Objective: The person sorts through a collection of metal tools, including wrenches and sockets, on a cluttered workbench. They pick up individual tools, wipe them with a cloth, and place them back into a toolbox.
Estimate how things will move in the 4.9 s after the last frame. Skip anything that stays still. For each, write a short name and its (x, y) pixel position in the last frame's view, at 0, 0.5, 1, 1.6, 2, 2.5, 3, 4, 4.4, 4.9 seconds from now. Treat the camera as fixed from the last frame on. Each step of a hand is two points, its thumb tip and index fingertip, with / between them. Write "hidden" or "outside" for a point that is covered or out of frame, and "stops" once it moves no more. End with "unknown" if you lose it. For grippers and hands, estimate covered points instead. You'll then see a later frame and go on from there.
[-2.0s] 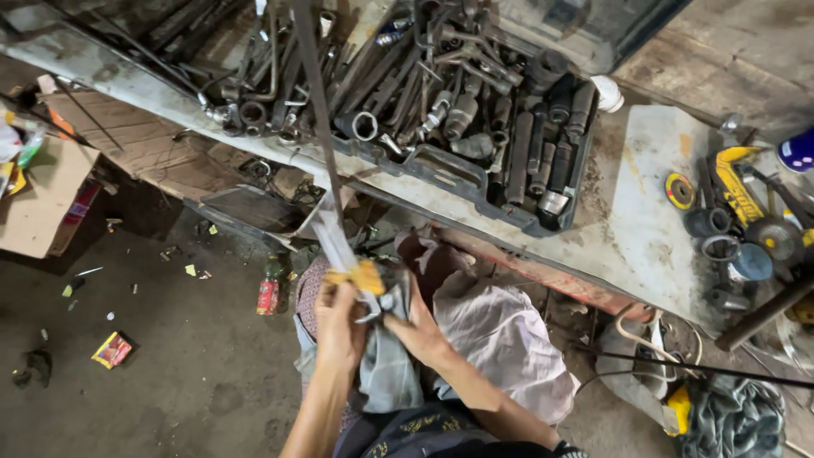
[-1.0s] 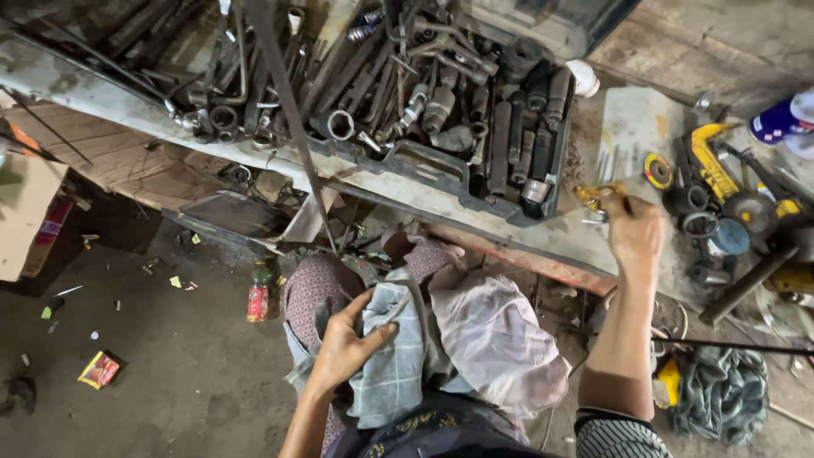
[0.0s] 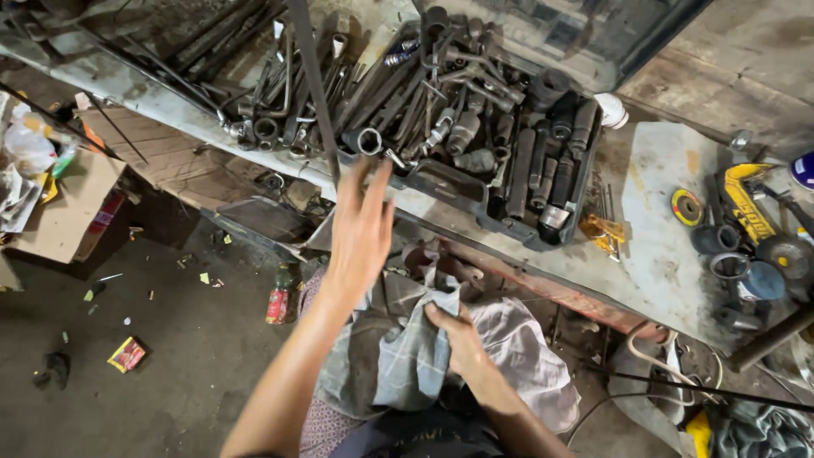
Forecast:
grey plaid cloth: (397, 343) (398, 342) (407, 358) (433, 336) (417, 310) (384, 311) (393, 306) (399, 321) (381, 325) (388, 336)
small metal hex key: hidden hidden hidden (477, 156) (397, 270) (378, 274) (358, 278) (402, 222) (333, 251) (352, 231)
left hand: (393, 199)/(387, 160) (372, 158)/(375, 120) (498, 202)/(485, 191) (459, 167)/(448, 172) (387, 297)/(389, 310) (369, 317)/(370, 314) (350, 314)/(360, 323) (368, 277)/(371, 267) (309, 202)/(336, 210) (341, 207)/(354, 206)
right hand: (428, 314)/(427, 303) (429, 306)/(426, 300) (417, 302)/(418, 303) (475, 285)/(472, 285) (430, 263)/(449, 246) (399, 262)/(388, 257) (410, 262)/(413, 226) (387, 246)/(386, 264) (350, 266)/(348, 257) (366, 259)/(355, 264)

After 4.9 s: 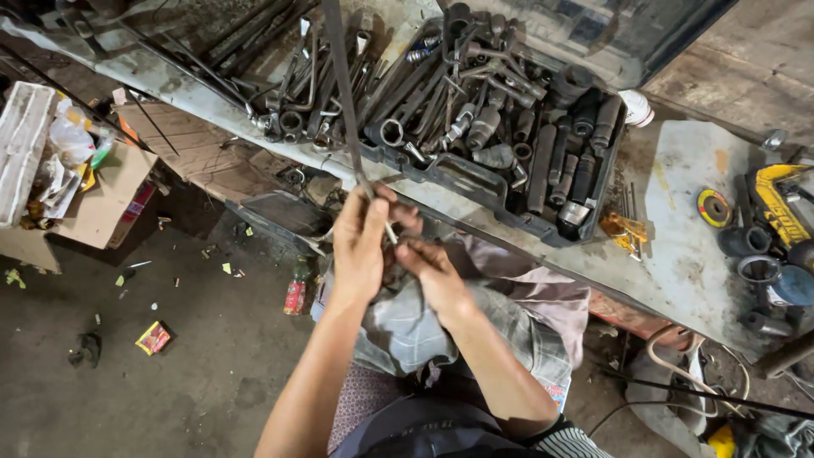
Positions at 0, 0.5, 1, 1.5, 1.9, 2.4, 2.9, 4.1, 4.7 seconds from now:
grey plaid cloth: (413, 324) (497, 278) (519, 284) (440, 352) (427, 343) (410, 268) (383, 256) (366, 308) (383, 296)
small metal hex key: (383, 221) (655, 200) hidden hidden hidden hidden hidden hidden hidden
L-shaped lug wrench with black socket: (415, 99) (415, 99) (415, 99) (424, 90) (438, 113) (371, 216) (357, 291) (170, 279) (313, 318)
left hand: (374, 197)/(385, 197) (407, 163)/(389, 111) (403, 142)/(389, 106) (412, 134)/(388, 100) (448, 162)/(427, 121) (335, 265)/(304, 250) (305, 359)/(273, 345) (185, 277)/(204, 266) (323, 325)/(310, 312)
right hand: (395, 250)/(384, 254) (627, 217)/(607, 221) (649, 241)/(615, 234) (430, 329)/(416, 291) (413, 320)/(422, 297) (423, 240)/(416, 242) (404, 205)/(400, 204) (367, 259)/(384, 248) (347, 202)/(362, 203)

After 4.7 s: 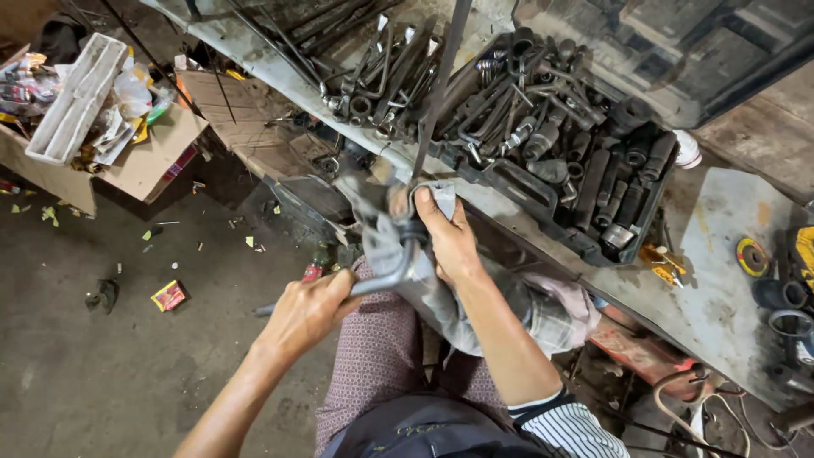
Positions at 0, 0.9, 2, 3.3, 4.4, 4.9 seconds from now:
grey plaid cloth: (426, 280) (421, 316) (476, 326) (504, 361) (609, 359) (609, 365)
L-shaped lug wrench with black socket: (356, 289) (380, 299) (398, 214) (642, 259) (672, 273) (676, 276)
left hand: (360, 298)/(349, 285) (373, 315)/(362, 307) (392, 263)/(371, 225) (484, 384)/(492, 311) (464, 135)/(463, 129) (482, 120)/(471, 112)
right hand: (412, 185)/(420, 190) (428, 231)/(411, 241) (395, 296)/(392, 293) (581, 307)/(608, 286) (685, 293)/(710, 295) (691, 308)/(709, 308)

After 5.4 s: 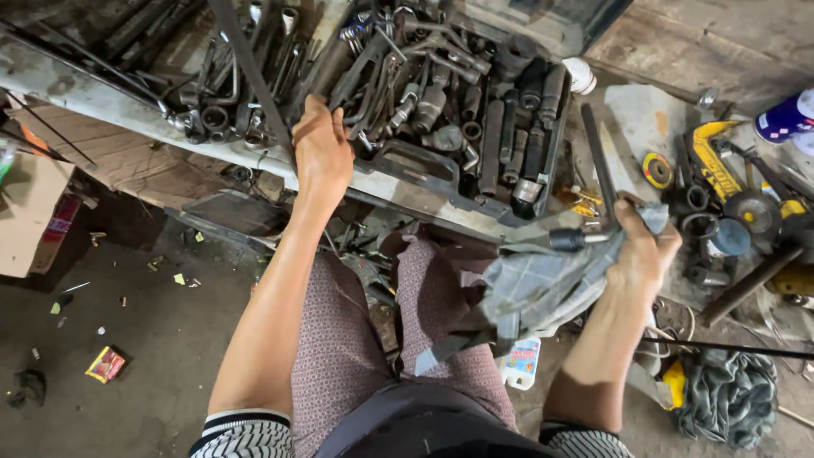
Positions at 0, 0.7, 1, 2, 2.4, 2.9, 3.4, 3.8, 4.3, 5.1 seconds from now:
grey plaid cloth: (547, 282) (516, 295) (515, 317) (439, 423) (308, 420) (135, 440) (262, 365) (290, 361) stops
pale lilac cloth: (407, 312) (407, 312) (407, 312) (407, 312) (407, 312) (407, 312) (407, 312) (404, 316) (442, 333) (500, 343)
L-shaped lug wrench with black socket: (603, 178) (569, 188) (576, 195) (556, 178) stops
long slim steel wrench: (354, 76) (351, 121) (360, 155) (358, 191) (346, 208) (109, 222) (121, 250) (107, 271) (86, 276) (340, 244)
left hand: (336, 118)/(333, 119) (334, 172)/(331, 173) (340, 215)/(342, 215) (336, 267)/(345, 269) (307, 304)/(314, 293) (174, 349)/(156, 328) (155, 326)/(171, 321) (143, 342)/(163, 341) (127, 356)/(145, 351) (325, 318)/(332, 311)
right hand: (620, 210)/(630, 198) (574, 199)/(589, 199) (561, 238)/(583, 234) (554, 269)/(546, 258) (450, 174)/(417, 186) (336, 250)/(300, 270) (392, 278)/(401, 270) (445, 296)/(455, 296) (509, 331)/(518, 305) (565, 338)/(606, 352)

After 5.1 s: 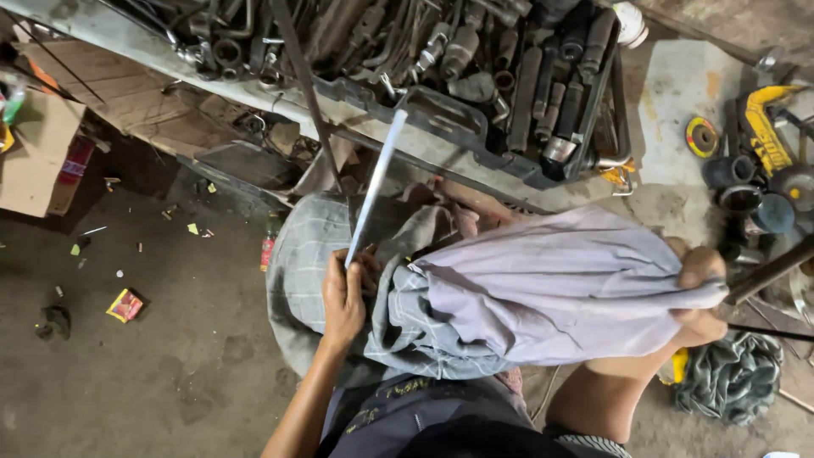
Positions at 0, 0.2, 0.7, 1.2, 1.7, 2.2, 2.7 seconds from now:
pale lilac cloth: (560, 286) (518, 280) (482, 250) (412, 228) (388, 241) (378, 227) (370, 269)
long slim steel wrench: (374, 191) (367, 190) (387, 177) (403, 157) (420, 137) (435, 114) (346, 155)
left hand: (356, 263)/(363, 258) (352, 262)/(363, 259) (369, 262)/(378, 256) (408, 280)/(394, 267) (397, 272)/(389, 261) (350, 250)/(351, 250) (363, 172)/(387, 176)
right hand: (614, 296)/(662, 310) (545, 317)/(545, 244) (451, 253)/(490, 213) (403, 182)/(450, 140) (390, 210)/(421, 179) (410, 214)/(425, 192) (404, 233)/(398, 223)

